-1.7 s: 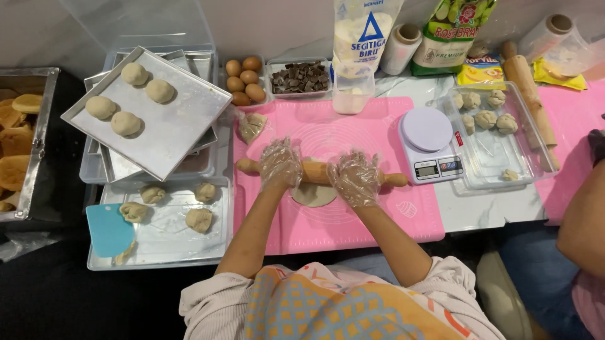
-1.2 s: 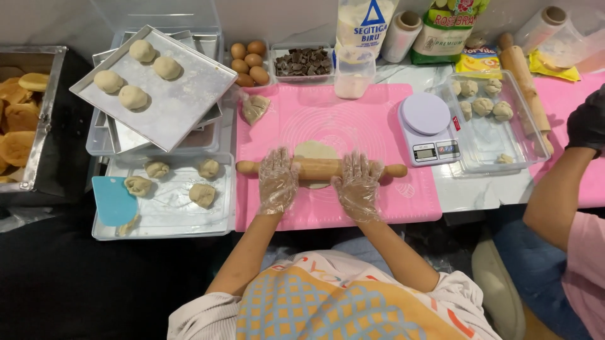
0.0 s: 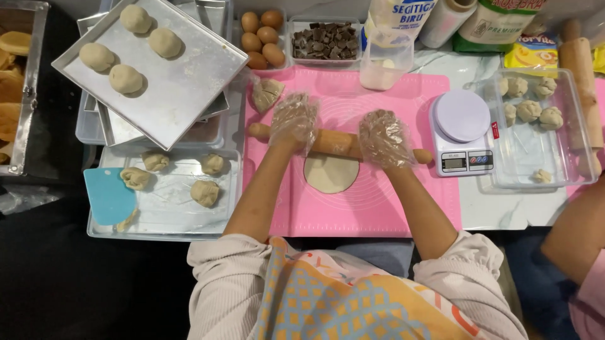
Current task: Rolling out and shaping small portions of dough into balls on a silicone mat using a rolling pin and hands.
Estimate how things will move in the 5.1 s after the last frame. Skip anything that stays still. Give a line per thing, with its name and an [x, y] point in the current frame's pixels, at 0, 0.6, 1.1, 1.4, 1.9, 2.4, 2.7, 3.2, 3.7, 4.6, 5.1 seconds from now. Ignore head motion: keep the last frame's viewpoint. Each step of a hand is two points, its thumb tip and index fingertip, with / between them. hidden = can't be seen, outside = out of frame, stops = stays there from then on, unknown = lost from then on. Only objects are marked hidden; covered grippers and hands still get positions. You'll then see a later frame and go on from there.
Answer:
wooden rolling pin: [339, 144] [335, 167] [330, 214] [326, 227] [358, 187] [443, 137] [438, 136] [382, 33] stops
left hand: [314, 125]/[313, 105] [315, 140]/[305, 125] [312, 193]/[302, 171] [310, 206]/[303, 181] [302, 190]/[282, 168] [300, 191]/[288, 167] [289, 193]/[279, 169] [278, 189]/[275, 169] [268, 191]/[267, 173] [263, 183]/[259, 171] [273, 188]/[269, 175]
right hand: [358, 126]/[365, 121] [354, 156]/[361, 139] [357, 199]/[362, 177] [359, 210]/[358, 189] [379, 184]/[382, 162] [421, 152]/[436, 152] [399, 152]/[420, 149] [412, 89]/[429, 77] [339, 47]/[323, 48] [327, 60]/[322, 64] [340, 54]/[315, 58]

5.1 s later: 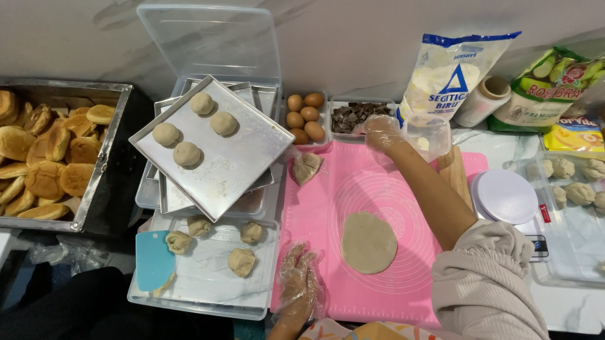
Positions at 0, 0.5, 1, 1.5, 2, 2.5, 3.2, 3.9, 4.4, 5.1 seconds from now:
left hand: [309, 263]/[305, 248] [298, 266]/[291, 240] [310, 264]/[312, 251] [309, 267]/[319, 255] [308, 265]/[321, 255] [307, 265]/[321, 255] [309, 265]/[321, 254] [309, 264]/[320, 254] [311, 263]/[317, 255] [338, 237]/[341, 226]
right hand: [379, 136]/[354, 137] [382, 135]/[362, 128] [379, 140]/[361, 139] [378, 140]/[351, 126] [385, 115]/[376, 103] [396, 113]/[388, 121] [383, 120]/[383, 121] [384, 124]/[384, 119] [378, 128]/[370, 121] [370, 247]/[364, 233]

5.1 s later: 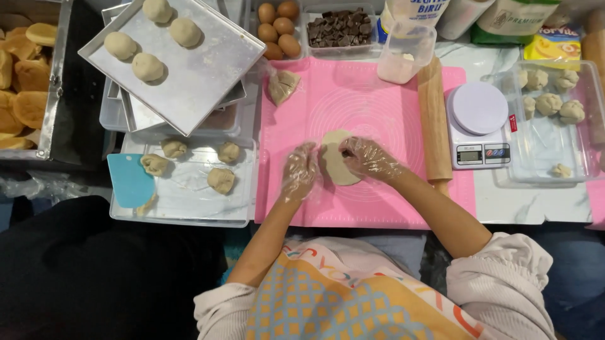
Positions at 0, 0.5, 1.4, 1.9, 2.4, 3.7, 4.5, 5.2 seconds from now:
piece of pale dough: [341, 159] [345, 159] [345, 161] [345, 162] [347, 166] [350, 167] stops
left hand: [316, 157]/[319, 147] [325, 140]/[324, 137] [333, 146]/[335, 143] [336, 142]/[338, 138] [344, 144]/[344, 141] [349, 151]/[349, 147] [349, 164]/[350, 153] [346, 162]/[347, 153]
right hand: [346, 162]/[341, 151] [368, 158]/[364, 143] [358, 159]/[353, 136] [363, 157]/[359, 149] [353, 152]/[349, 144] [351, 148]/[354, 141] [349, 163]/[348, 156] [355, 163]/[352, 157]

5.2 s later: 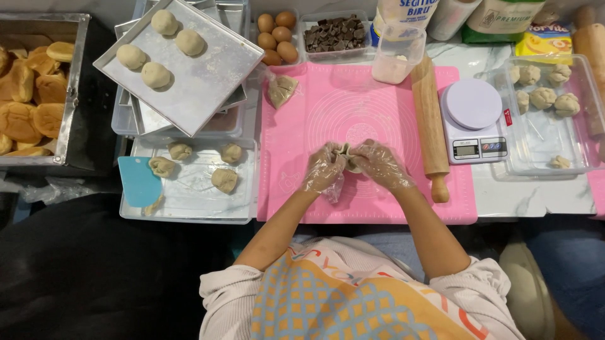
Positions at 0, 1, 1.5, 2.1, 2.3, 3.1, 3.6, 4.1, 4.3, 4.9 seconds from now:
left hand: [344, 158]/[345, 150] [340, 164]/[345, 147] [344, 167]/[342, 152] [342, 169]/[342, 153] [339, 168]/[342, 153] [345, 175]/[341, 168] stops
right hand: [353, 159]/[351, 153] [346, 154]/[351, 149] [355, 172]/[367, 149] [354, 164]/[352, 157] [354, 167]/[353, 160] [354, 165]/[355, 152] [351, 164]/[353, 152] [355, 175]/[350, 140] [356, 175]/[342, 146] [352, 173]/[353, 158]

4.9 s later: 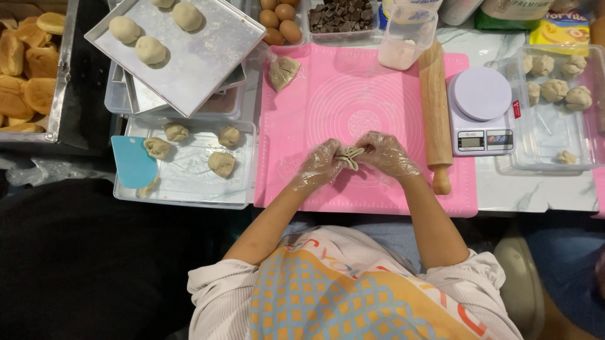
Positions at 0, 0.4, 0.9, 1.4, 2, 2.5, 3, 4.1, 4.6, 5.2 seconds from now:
piece of pale dough: [349, 157] [346, 153] [347, 154] [345, 156] [347, 154] [347, 155] [340, 155] [336, 153] [336, 164] [341, 163]
left hand: [345, 164]/[342, 156] [342, 159]/[339, 146] [339, 161]/[342, 155] [341, 158]/[340, 153] [342, 156]/[345, 150] [335, 137]/[344, 143] [331, 144]/[339, 145] [330, 139]/[342, 137] [339, 156]/[341, 152] [339, 146]/[348, 146]
right hand: [353, 162]/[356, 147] [351, 175]/[354, 144] [352, 159]/[353, 143] [351, 157]/[350, 153] [342, 159]/[347, 147] [349, 160]/[350, 153] [344, 162]/[344, 141] [344, 167]/[342, 155] [343, 173]/[340, 159] [337, 172]/[343, 159]

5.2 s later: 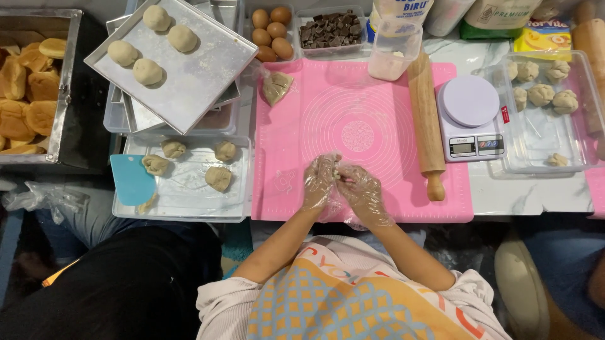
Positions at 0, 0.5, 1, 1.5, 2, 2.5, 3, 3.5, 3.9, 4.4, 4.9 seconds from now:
piece of pale dough: [336, 173] [324, 170] [325, 167] [328, 170] [321, 166] [330, 166] [333, 165] [332, 166] [333, 163] [336, 162] [340, 159]
left hand: [333, 156]/[341, 156] [311, 148]/[335, 157] [317, 156]/[334, 156] [328, 152]/[338, 151] [314, 152]/[328, 149] [321, 153]/[332, 155] [303, 155]/[329, 140] [311, 158]/[323, 141] [284, 161]/[298, 146] [320, 162]/[324, 152] [260, 143]/[289, 113]
right hand: [332, 182]/[337, 169] [338, 176]/[333, 171] [326, 180]/[334, 156] [325, 181]/[326, 169] [327, 175]/[330, 160] [328, 173]/[333, 164] [341, 164]/[334, 158] [335, 158]/[327, 143] [351, 136]/[342, 125] [332, 172]/[339, 150] [321, 181]/[320, 167]

